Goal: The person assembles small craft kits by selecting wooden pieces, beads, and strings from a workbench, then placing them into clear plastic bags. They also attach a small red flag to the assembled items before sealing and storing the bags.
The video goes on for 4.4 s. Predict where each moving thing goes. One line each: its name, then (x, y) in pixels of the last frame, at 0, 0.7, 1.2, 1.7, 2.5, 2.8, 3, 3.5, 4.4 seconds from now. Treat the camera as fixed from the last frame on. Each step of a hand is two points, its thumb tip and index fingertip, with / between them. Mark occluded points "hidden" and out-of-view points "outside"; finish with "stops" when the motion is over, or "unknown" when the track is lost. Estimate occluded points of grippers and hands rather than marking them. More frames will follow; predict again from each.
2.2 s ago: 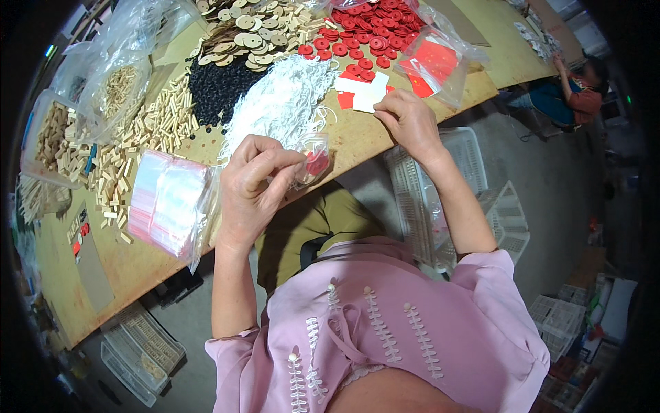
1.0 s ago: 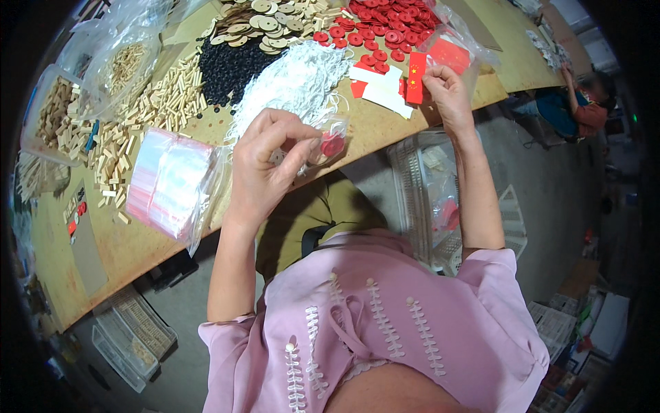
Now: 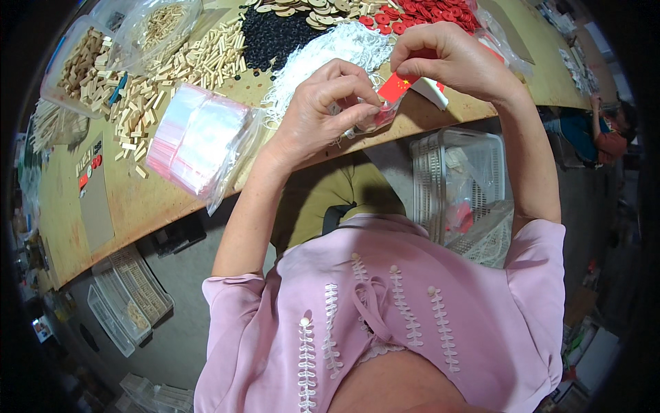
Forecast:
small clear zip bag of craft parts: (373, 117) (375, 117) (375, 114) (375, 117) (376, 115) (377, 123) (378, 104) (372, 100) (356, 104)
red flag sticker with yellow stars: (396, 87) (386, 114) (390, 101) (384, 116) (386, 113) (382, 120) (384, 108) (376, 107) (357, 115)
left hand: (373, 112)/(373, 104) (372, 112)/(371, 104) (373, 110)/(371, 102) (372, 113)/(371, 104) (372, 110)/(369, 102) (374, 103)/(374, 78) (383, 134)/(369, 69) (385, 129)/(367, 76) (367, 120)/(350, 83)
right hand: (401, 73)/(399, 69) (387, 105)/(381, 95) (399, 90)/(403, 85) (402, 100)/(407, 97) (397, 110)/(398, 107) (397, 106)/(391, 103) (404, 87)/(392, 81) (413, 87)/(405, 86) (390, 106)/(391, 88)

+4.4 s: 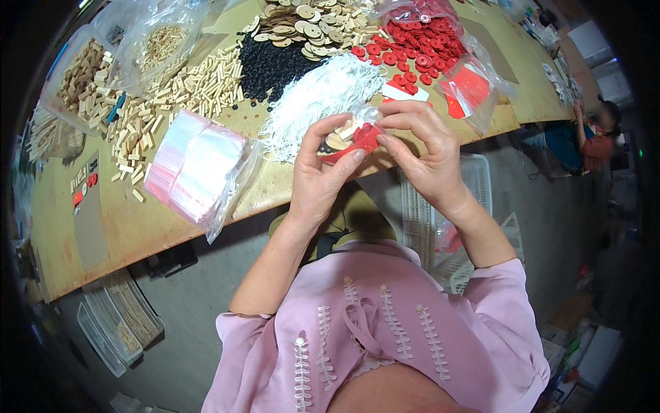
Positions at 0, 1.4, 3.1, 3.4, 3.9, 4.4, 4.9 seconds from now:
small clear zip bag of craft parts: (350, 137) (358, 157) (359, 166) (359, 168) (333, 183) (363, 188) (392, 161)
red flag sticker with yellow stars: (351, 148) (367, 159) (372, 166) (371, 170) (351, 185) (384, 184) (407, 177)
left hand: (360, 153)/(343, 117) (342, 155)/(340, 146) (360, 158)/(355, 146) (355, 152)/(349, 137) (335, 158)/(327, 159) (342, 179)/(339, 179) (413, 178)/(415, 158)
right hand: (381, 139)/(383, 122) (378, 139)/(372, 132) (374, 141)/(365, 137) (374, 141)/(365, 134) (351, 155)/(346, 150) (390, 155)/(383, 156) (455, 158)/(438, 143)

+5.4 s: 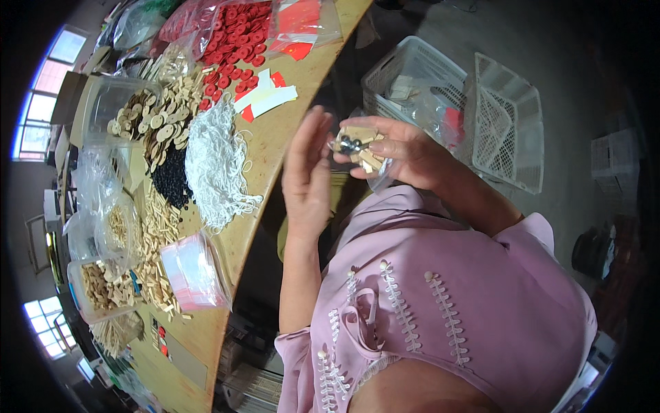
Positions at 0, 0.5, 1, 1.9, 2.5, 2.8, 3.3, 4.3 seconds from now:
small clear zip bag of craft parts: (362, 150) (339, 144) (480, 118) (468, 88) hidden hidden hidden hidden
white perforated plastic basket: (505, 124) (505, 124) (505, 124) (467, 109) (426, 103) stops
left hand: (323, 156)/(315, 115) (352, 150)/(345, 136) (340, 163)/(338, 152) (336, 199)/(338, 192) (285, 231)/(278, 224) (201, 315)/(197, 310) (201, 306)/(198, 304) (256, 323)/(256, 313)
right hand: (374, 145)/(343, 126) (357, 157)/(342, 122) (477, 115)/(475, 114) (403, 122)/(416, 115) (367, 82)/(360, 66) (292, 187)/(269, 199) (285, 298)/(280, 315) (226, 353)/(217, 353)

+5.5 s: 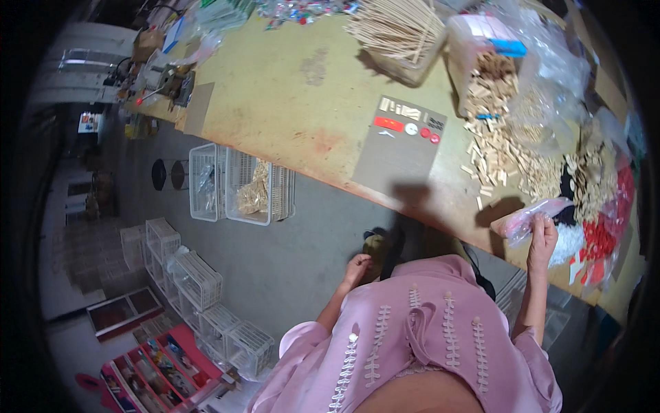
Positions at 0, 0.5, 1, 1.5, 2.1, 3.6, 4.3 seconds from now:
large wrapped pack of zip bags: (528, 219) (331, 113) (324, 116) stops
clear plastic outer bag: hidden hidden (208, 43) (208, 43) (208, 43) (211, 53) (239, 128)
bundle of small red-striped zip bags: hidden hidden hidden hidden (200, 39) (201, 41) (234, 106)
left hand: (366, 260)/(370, 257) (314, 264)/(314, 261) (298, 250)/(301, 247) (267, 181)/(271, 179) (222, 87)/(218, 77) (197, 56)/(204, 55) (236, 133)/(246, 131)
right hand: (534, 215)/(527, 223) (357, 127)/(354, 134) (355, 163)/(353, 170) (293, 104)/(300, 96) (321, 58)/(328, 45) (318, 59)/(326, 45) (276, 105)/(281, 107)

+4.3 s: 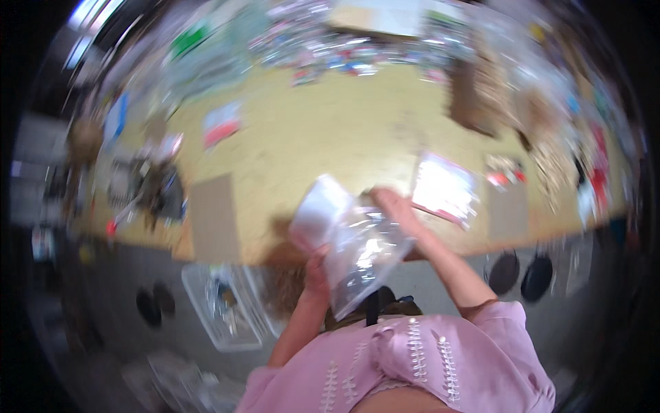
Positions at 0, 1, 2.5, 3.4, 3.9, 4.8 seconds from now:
clear plastic outer bag: (351, 243) (479, 348) (555, 298) (542, 298) (391, 195) (359, 203)
bundle of small red-striped zip bags: (320, 214) (476, 340) (546, 297) (525, 294) (538, 263) (533, 221)
left hand: (325, 250)/(336, 243) (455, 321)/(453, 321) (540, 296)/(541, 296) (513, 267)/(508, 271) (351, 210)/(352, 207) (521, 241)/(528, 225)
right hand: (375, 195)/(368, 195) (476, 352)/(469, 349) (530, 292)/(525, 287) (522, 288)/(517, 277) (538, 260)/(534, 253) (531, 218)/(525, 213)

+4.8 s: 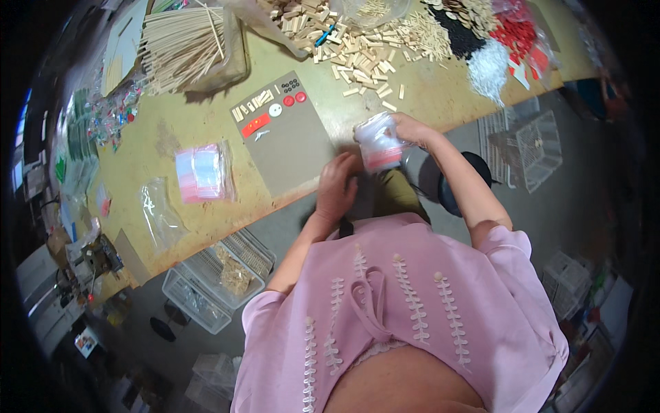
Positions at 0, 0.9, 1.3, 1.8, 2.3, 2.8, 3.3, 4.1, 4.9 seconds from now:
bundle of small red-striped zip bags: (378, 142) (349, 107) (357, 108) (356, 123) (355, 109) (338, 114) (343, 106) (349, 105) (319, 114)
left hand: (353, 179)/(353, 158) (395, 134)/(391, 116) (378, 126)/(364, 106) (383, 141)/(370, 120) (371, 129)/(353, 114) (334, 127)/(318, 117) (348, 108)/(341, 112) (353, 107)/(346, 108) (322, 123)/(308, 123)
right hand: (385, 134)/(375, 130) (360, 97)/(348, 76) (423, 118)/(411, 102) (448, 124)/(436, 113) (441, 127)/(435, 117) (472, 150)/(468, 146) (456, 120)/(452, 116) (410, 76)/(407, 72) (429, 77)/(426, 75)

